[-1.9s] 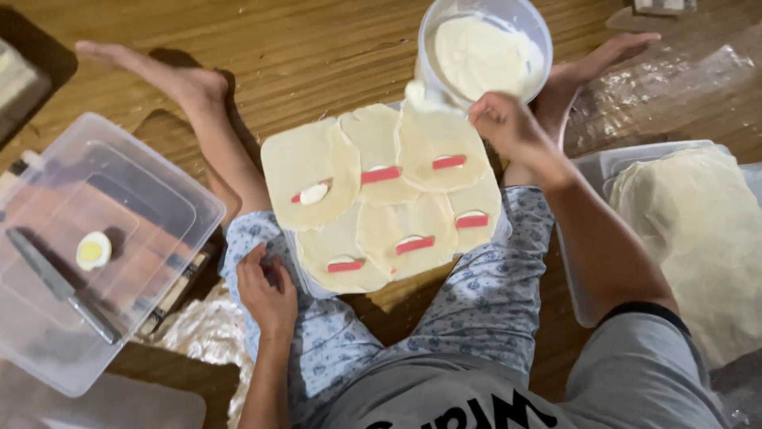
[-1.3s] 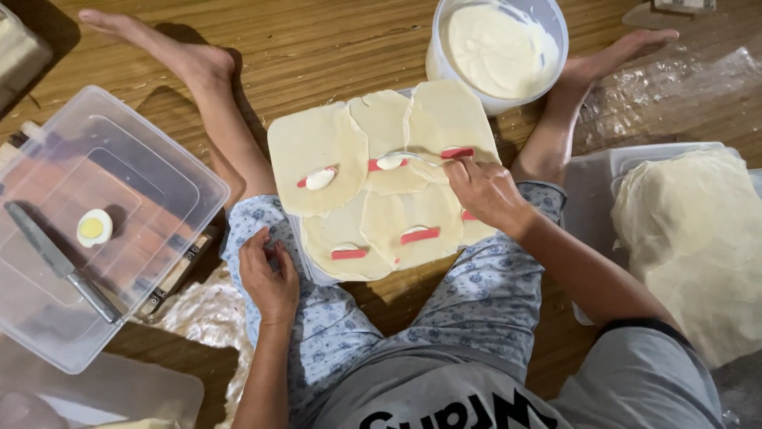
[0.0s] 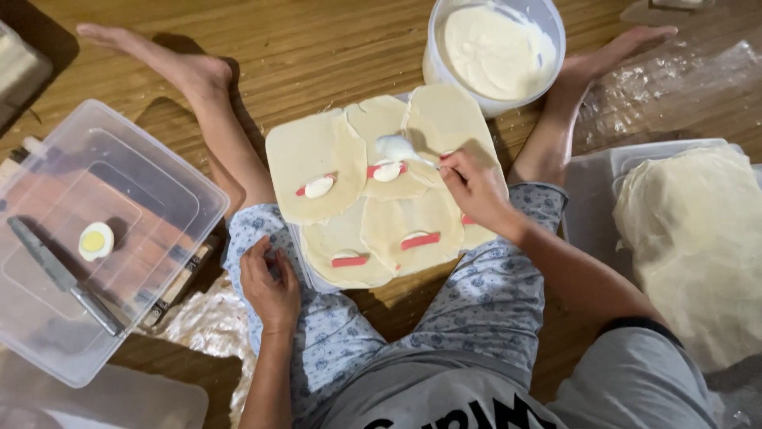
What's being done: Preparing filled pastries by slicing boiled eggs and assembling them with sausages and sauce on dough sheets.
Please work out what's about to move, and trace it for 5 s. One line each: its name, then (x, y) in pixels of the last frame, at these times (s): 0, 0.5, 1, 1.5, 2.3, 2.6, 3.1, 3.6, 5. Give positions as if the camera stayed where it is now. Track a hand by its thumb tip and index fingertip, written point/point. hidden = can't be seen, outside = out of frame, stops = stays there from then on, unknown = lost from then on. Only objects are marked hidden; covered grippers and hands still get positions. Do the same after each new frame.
metal spoon: (418, 157) (502, 78) (484, 88) (502, 102) (493, 161) (508, 139) (482, 81) (483, 76) (446, 229)
right hand: (442, 173)/(441, 168) (521, 83)/(521, 79) (504, 96)/(501, 99) (528, 119)/(529, 118) (530, 179)/(525, 183) (532, 156)/(528, 154) (498, 82)/(494, 79) (500, 88)/(494, 88) (481, 230)/(484, 237)

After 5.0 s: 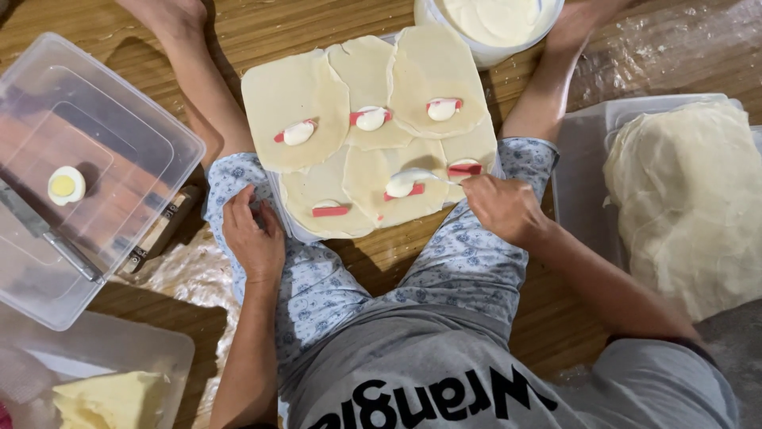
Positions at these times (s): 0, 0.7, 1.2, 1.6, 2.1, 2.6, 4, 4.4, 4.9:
metal spoon: (438, 178) (512, 15) (473, 22) (494, 8) (482, 35) (492, 11) (354, 195) (348, 196) (356, 194)
left hand: (261, 200)/(251, 184) (263, 206)/(251, 190) (268, 205)/(254, 187) (269, 206)/(256, 190) (269, 206)/(257, 190) (267, 209)/(253, 191) (248, 202)/(234, 186) stops
right hand: (474, 179)/(478, 186) (537, 33)/(542, 41) (492, 23)/(487, 27) (509, 19)/(508, 20) (492, 32)/(491, 29) (513, 25)/(512, 26) (385, 200)/(386, 198) (384, 198)/(381, 201) (388, 201)/(383, 194)

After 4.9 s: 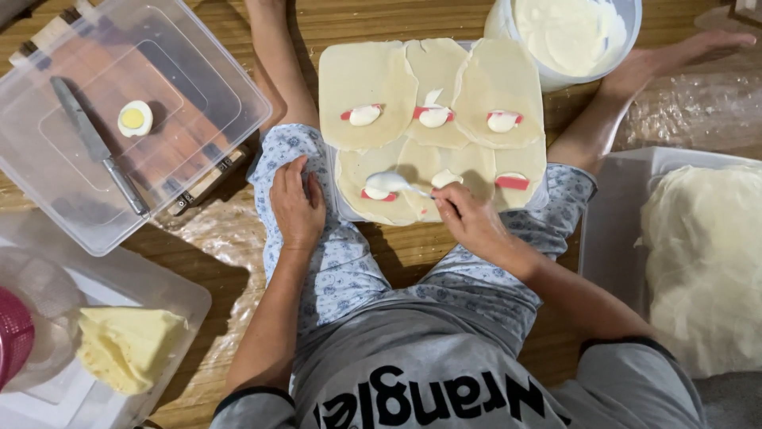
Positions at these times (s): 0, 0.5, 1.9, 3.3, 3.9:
metal spoon: (410, 188) (586, 29) (563, 193) (560, 205) (576, 159)
left hand: (310, 174)/(305, 156) (317, 184)/(312, 160) (323, 180)/(323, 162) (326, 184)/(325, 167) (321, 183)/(319, 168)
right hand: (440, 201)/(435, 194) (600, 57)/(605, 83) (588, 212)/(588, 213) (574, 232)/(574, 230) (589, 187)/(606, 201)

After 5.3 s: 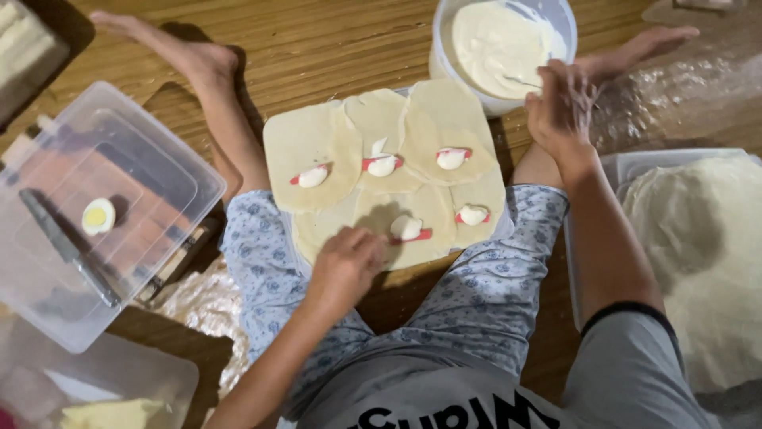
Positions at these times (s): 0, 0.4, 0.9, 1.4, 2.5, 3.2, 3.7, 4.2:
dough wrapper with sausage and egg filling: (312, 157) (312, 157) (326, 157) (327, 157) (333, 160) (333, 154) stops
left hand: (380, 253)/(378, 251) (308, 210)/(307, 208) (316, 208)/(312, 212) (301, 200)/(302, 198) (298, 175)/(299, 178) (325, 189)/(333, 163) (341, 190)/(344, 168) (348, 187)/(345, 175)
right hand: (531, 93)/(540, 70) (371, 186)/(369, 186) (332, 200)/(346, 201) (335, 209)/(342, 194) (341, 166)/(340, 162) (349, 169)/(347, 165) (382, 143)/(381, 140) (375, 144)/(385, 148)

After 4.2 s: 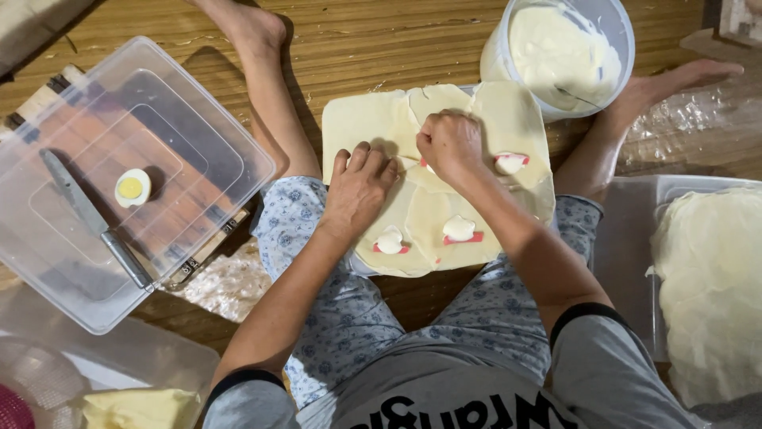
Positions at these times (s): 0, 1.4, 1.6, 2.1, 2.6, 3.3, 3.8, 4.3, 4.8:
dough wrapper with sausage and egg filling: (371, 136) (377, 144) (378, 142) (375, 142) (380, 141) (376, 149) (372, 150) (356, 144) (344, 142)
left hand: (397, 175)/(395, 163) (387, 112)/(386, 117) (378, 102)/(375, 102) (389, 101)/(362, 91) (370, 98)/(367, 99) (382, 86)/(381, 74) (378, 84)/(379, 72) (319, 155)/(309, 143) (329, 173)/(324, 175)
right hand: (423, 135)/(432, 140) (380, 169)/(385, 160) (377, 168)/(380, 156) (381, 173)/(381, 152) (387, 172)/(385, 153) (400, 172)/(394, 162) (402, 172)/(394, 156) (382, 164)/(379, 162) (341, 169)/(342, 172)

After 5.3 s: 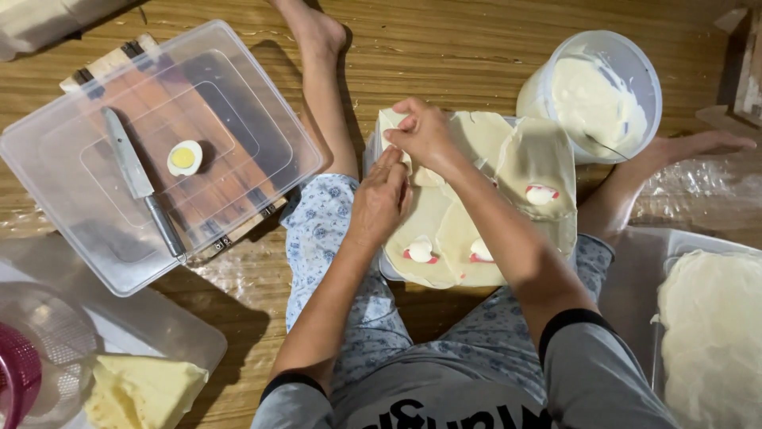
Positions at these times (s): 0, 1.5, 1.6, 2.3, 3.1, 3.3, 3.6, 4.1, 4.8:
dough wrapper with sausage and egg filling: (396, 148) (423, 140) (421, 141) (413, 146) (415, 153) (413, 148) (413, 149) (421, 130) (417, 96)
left hand: (409, 181)/(401, 174) (413, 189)/(412, 162) (414, 184)/(413, 172) (411, 191)/(406, 180) (401, 154)/(408, 150) (401, 162)/(404, 151) (396, 166)/(394, 150) (410, 129)/(408, 121) (401, 104)/(400, 87)
right hand: (388, 139)/(395, 113) (446, 181)/(446, 174) (443, 178)/(443, 179) (428, 189)/(432, 176) (432, 153)/(429, 142) (430, 155)/(431, 152) (431, 164)/(432, 151) (434, 126)/(427, 125) (441, 108)/(429, 92)

